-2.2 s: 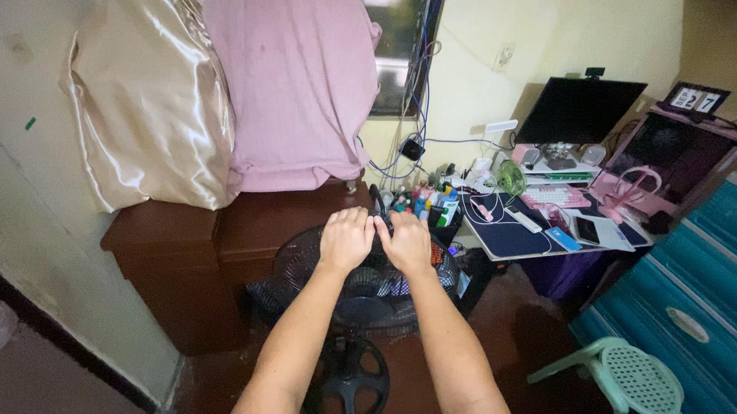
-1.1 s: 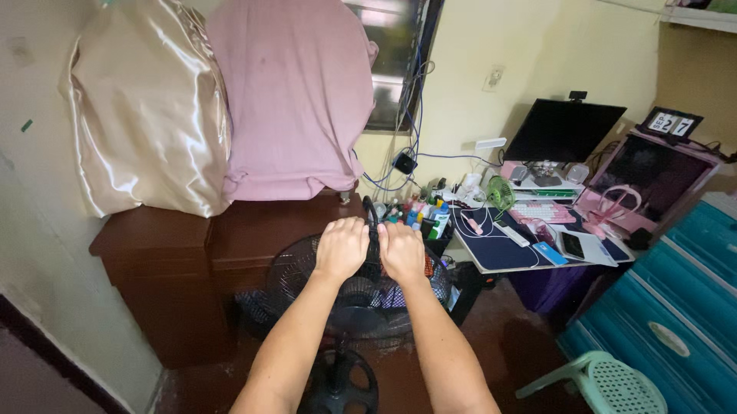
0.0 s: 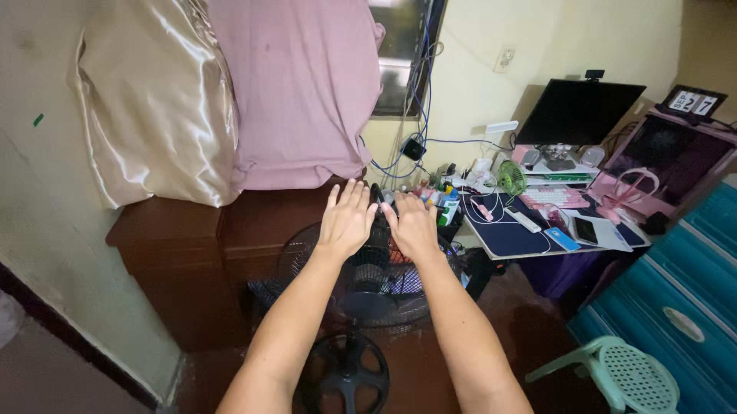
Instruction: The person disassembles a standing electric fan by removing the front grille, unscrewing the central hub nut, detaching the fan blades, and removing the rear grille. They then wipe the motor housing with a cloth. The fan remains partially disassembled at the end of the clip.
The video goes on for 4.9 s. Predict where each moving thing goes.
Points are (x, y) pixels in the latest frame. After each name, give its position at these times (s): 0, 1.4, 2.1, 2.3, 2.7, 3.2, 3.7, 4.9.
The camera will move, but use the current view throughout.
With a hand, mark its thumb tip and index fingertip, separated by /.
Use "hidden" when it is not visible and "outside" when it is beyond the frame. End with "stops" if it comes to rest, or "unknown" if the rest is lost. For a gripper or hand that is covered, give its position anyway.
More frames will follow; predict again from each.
black wire front fan grille: (367, 290) (367, 290) (367, 290) (367, 290) (367, 290) (348, 285) (344, 280) (348, 279)
left hand: (373, 207)/(364, 188) (290, 198)/(317, 181) (370, 224)/(364, 201) (370, 225)/(365, 201) (382, 239)/(369, 204) (428, 281)/(437, 243) (422, 288)/(439, 248) (423, 287)/(440, 244)
right hand: (385, 207)/(397, 194) (490, 224)/(449, 203) (376, 223)/(385, 199) (377, 224)/(386, 201) (418, 242)/(428, 221) (450, 270)/(445, 266) (441, 266)/(441, 265) (451, 264)/(449, 259)

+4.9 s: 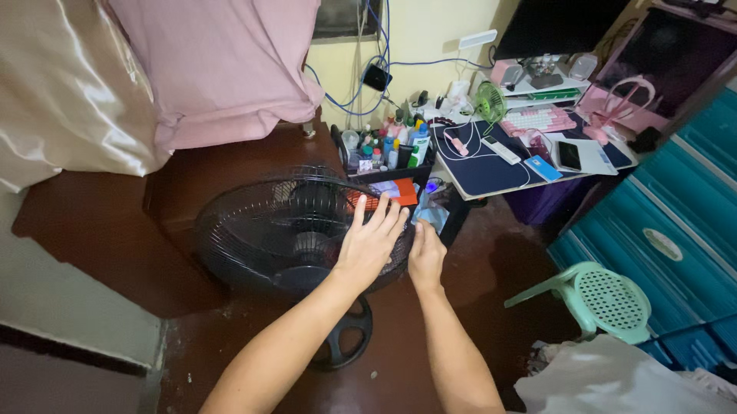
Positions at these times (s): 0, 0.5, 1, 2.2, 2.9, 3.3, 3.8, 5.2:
black wire front fan grille: (302, 253) (304, 251) (307, 251) (294, 276) (335, 251) (340, 251) (332, 249) (332, 250)
black standing electric fan: (311, 238) (312, 236) (315, 234) (289, 259) (324, 235) (327, 233) (319, 234) (318, 234)
left hand: (388, 258)/(404, 208) (393, 253)/(407, 202) (394, 239)/(405, 200) (292, 237)/(265, 192) (214, 248)/(217, 240) (223, 229)/(223, 241) (223, 225)/(215, 241) (218, 228)/(203, 250)
right hand: (420, 225)/(418, 218) (423, 224)/(425, 219) (423, 221)/(419, 227) (281, 214)/(290, 181) (214, 257)/(210, 209) (212, 261)/(211, 211) (209, 259)/(212, 213) (214, 262)/(217, 218)

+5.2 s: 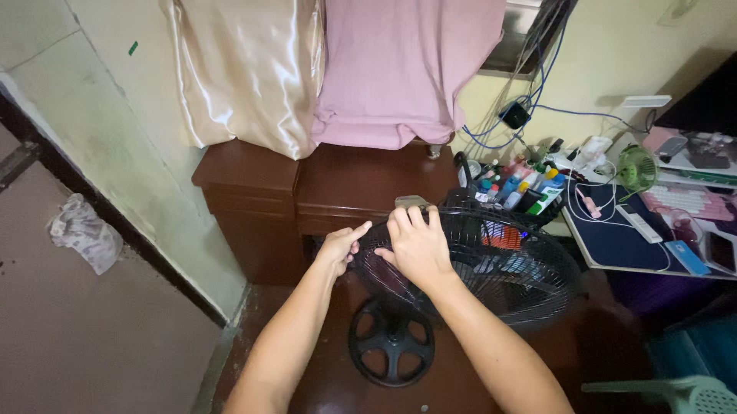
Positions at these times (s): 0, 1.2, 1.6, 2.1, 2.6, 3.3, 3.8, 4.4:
black wire front fan grille: (477, 279) (454, 272) (451, 274) (457, 263) (460, 262) (462, 267) (431, 264) (410, 264)
black standing electric fan: (466, 260) (450, 255) (448, 257) (453, 251) (457, 250) (458, 254) (437, 251) (424, 252)
left hand: (369, 225)/(351, 240) (359, 278)/(376, 282) (363, 287)/(377, 285) (374, 288)/(379, 290) (372, 273)/(379, 287) (372, 282)/(377, 290) (371, 297)/(394, 303) (394, 305)/(400, 309)
right hand: (379, 255)/(395, 219) (472, 281)/(510, 255) (434, 332)/(451, 311) (422, 324)/(419, 321) (427, 318)/(420, 315) (433, 324)/(426, 320) (463, 326)/(456, 321) (481, 322)/(465, 320)

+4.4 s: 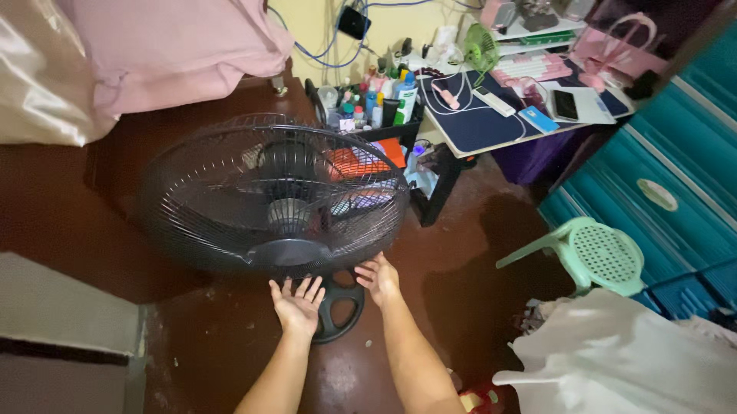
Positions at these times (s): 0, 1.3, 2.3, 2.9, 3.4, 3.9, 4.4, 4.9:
black wire front fan grille: (282, 221) (292, 217) (298, 230) (313, 228) (315, 228) (308, 252) (288, 334) (245, 391)
black standing electric fan: (290, 201) (297, 199) (298, 210) (306, 210) stops
left hand: (269, 281)/(288, 277) (279, 274)/(299, 270) (245, 294)/(263, 291) (179, 248)/(207, 249) (175, 255)/(197, 247) (147, 288)/(180, 270) (117, 344)/(140, 332) (72, 412)/(83, 393)
right hand: (381, 251)/(367, 254) (369, 256)/(369, 242) (402, 245)/(392, 243) (430, 226)/(422, 221) (433, 227)/(424, 221) (436, 247)/(426, 241) (408, 292)/(393, 283) (356, 322)/(338, 325)

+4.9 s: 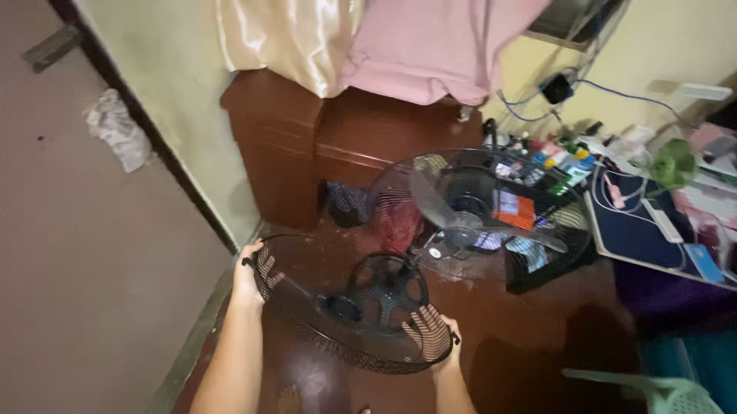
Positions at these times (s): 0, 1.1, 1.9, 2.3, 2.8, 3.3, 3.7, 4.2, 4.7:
black wire front fan grille: (348, 308) (264, 230) (301, 120) (342, 107) (381, 123) (394, 136) (392, 131) (385, 126) (385, 127)
left hand: (257, 246)/(262, 240) (207, 260)/(182, 243) (262, 140)/(244, 130) (291, 130)/(285, 119) (326, 137)/(333, 137) (352, 135)/(355, 134) (360, 154)/(357, 154) (359, 159)/(363, 162) (354, 159)/(358, 165)
right hand: (444, 317)/(429, 309) (335, 278)/(340, 260) (332, 191)/(329, 188) (362, 161)/(375, 160) (371, 149)/(398, 155) (382, 152)/(401, 167) (395, 154)/(411, 172) (392, 155)/(408, 169) (379, 157)/(398, 180)

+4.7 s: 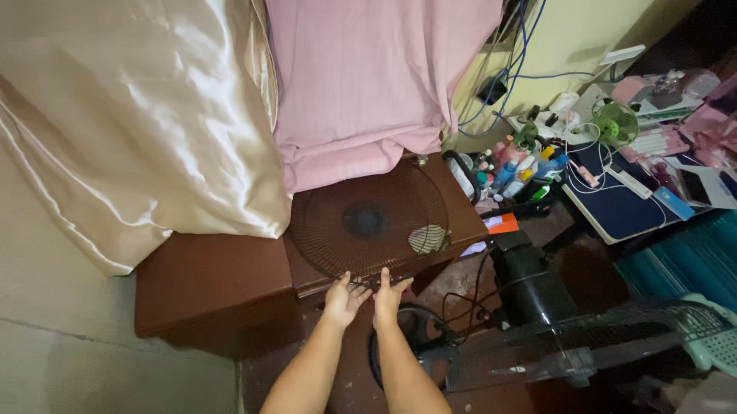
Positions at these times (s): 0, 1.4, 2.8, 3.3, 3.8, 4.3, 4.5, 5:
black standing electric fan: (558, 334) (558, 334) (558, 334) (573, 317) (571, 317) (560, 312) (555, 306) (562, 309)
translucent gray fan blades: (573, 363) (573, 363) (582, 343) (586, 342) (591, 346) (565, 333) (560, 327) (575, 334)
black fan hub nut: (580, 381) (580, 381) (569, 352) (578, 355) (567, 351) (568, 350) stops
left hand: (347, 272)/(352, 273) (387, 328)/(400, 324) (535, 342)/(531, 341) (540, 342)/(534, 348) (548, 345)/(539, 351) (520, 345)/(515, 346) (511, 344)/(509, 346) (529, 345)/(523, 349)
right hand: (385, 268)/(412, 276) outside/(421, 397) (557, 358)/(577, 350) (570, 356)/(582, 355) (579, 349)/(571, 349) (570, 352)/(575, 352) (565, 350)/(571, 347) (579, 345)/(564, 350)

